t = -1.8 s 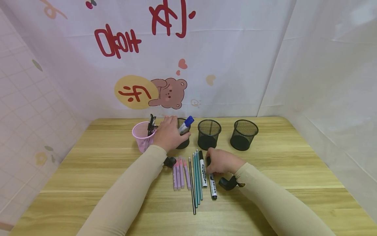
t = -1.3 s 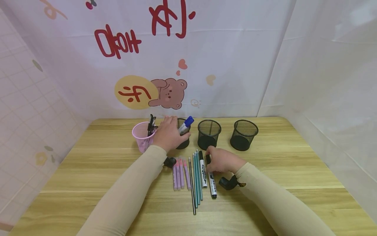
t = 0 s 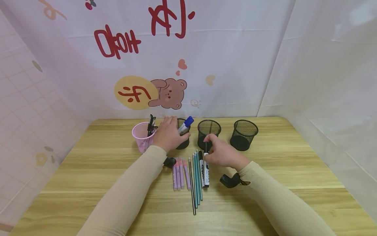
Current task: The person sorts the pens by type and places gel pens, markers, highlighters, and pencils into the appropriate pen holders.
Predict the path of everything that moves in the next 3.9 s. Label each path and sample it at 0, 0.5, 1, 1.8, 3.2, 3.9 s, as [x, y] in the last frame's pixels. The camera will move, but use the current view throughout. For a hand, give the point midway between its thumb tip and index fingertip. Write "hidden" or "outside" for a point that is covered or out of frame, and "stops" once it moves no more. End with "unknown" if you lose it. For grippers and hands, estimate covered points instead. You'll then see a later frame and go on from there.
white marker with black cap: [206, 165] [204, 159] [202, 142] [204, 124] [196, 124] [189, 127]
right hand: [205, 152] [205, 145] [208, 130] [216, 117] [207, 119] [199, 120]

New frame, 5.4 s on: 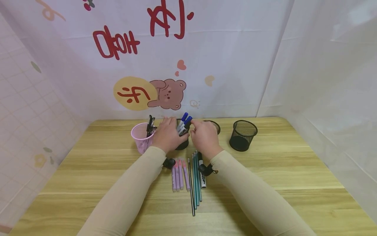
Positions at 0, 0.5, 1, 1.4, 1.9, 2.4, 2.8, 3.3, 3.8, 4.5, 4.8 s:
right hand: [192, 126] [192, 125] [193, 143] [199, 152] [200, 156] [202, 160] [201, 160] [201, 160] [201, 160] [204, 159] [205, 156]

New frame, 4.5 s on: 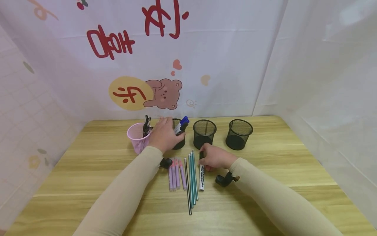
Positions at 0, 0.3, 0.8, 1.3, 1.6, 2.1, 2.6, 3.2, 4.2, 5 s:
white marker with black cap: [201, 172] [201, 169] [202, 164] [200, 158] [199, 146] [200, 128] [202, 118] [198, 118] [191, 123] [181, 129]
right hand: [200, 159] [201, 156] [203, 150] [203, 144] [204, 133] [210, 118] [213, 110] [208, 111] [200, 116] [194, 121]

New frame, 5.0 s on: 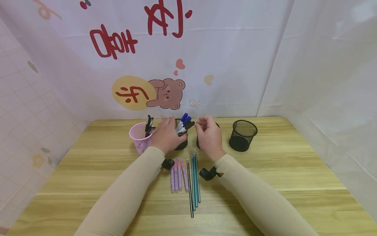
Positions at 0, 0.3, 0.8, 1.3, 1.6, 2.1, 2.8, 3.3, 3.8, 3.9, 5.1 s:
left hand: [181, 127] [181, 127] [181, 126] [181, 127] [181, 127] [181, 127] [181, 127] [181, 126] [184, 126] [184, 126] [173, 165]
right hand: [197, 121] [192, 124] [192, 125] [199, 123] [201, 124] [203, 125] [204, 125] unknown

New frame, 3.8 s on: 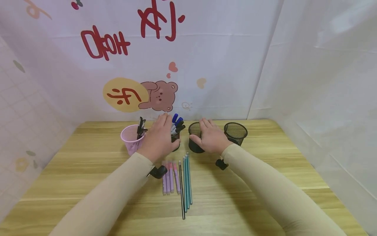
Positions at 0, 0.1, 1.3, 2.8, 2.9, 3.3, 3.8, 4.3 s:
purple highlighter with pink cap: [164, 179] [164, 179] [164, 179] [160, 179] [159, 179] [159, 174] [166, 158] [171, 138]
left hand: [176, 128] [177, 128] [165, 166] [162, 169] [162, 168] [167, 157] [169, 143] [167, 127]

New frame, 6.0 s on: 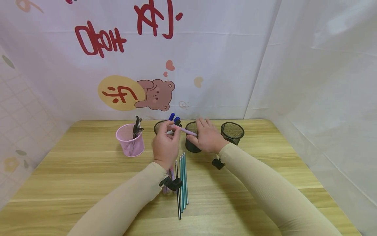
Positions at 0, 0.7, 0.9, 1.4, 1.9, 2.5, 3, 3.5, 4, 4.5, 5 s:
purple highlighter with pink cap: [184, 130] [189, 132] [190, 133] [193, 135] stops
purple highlighter with pink cap: [165, 187] [165, 187] [165, 187] [165, 187] [165, 187] [165, 187] [165, 187] [165, 187] [161, 178] [159, 178] [157, 174]
left hand: [177, 125] [182, 129] [183, 130] [184, 132] [183, 138] [175, 150] [168, 159] [166, 165] [164, 164] [162, 166] [161, 160]

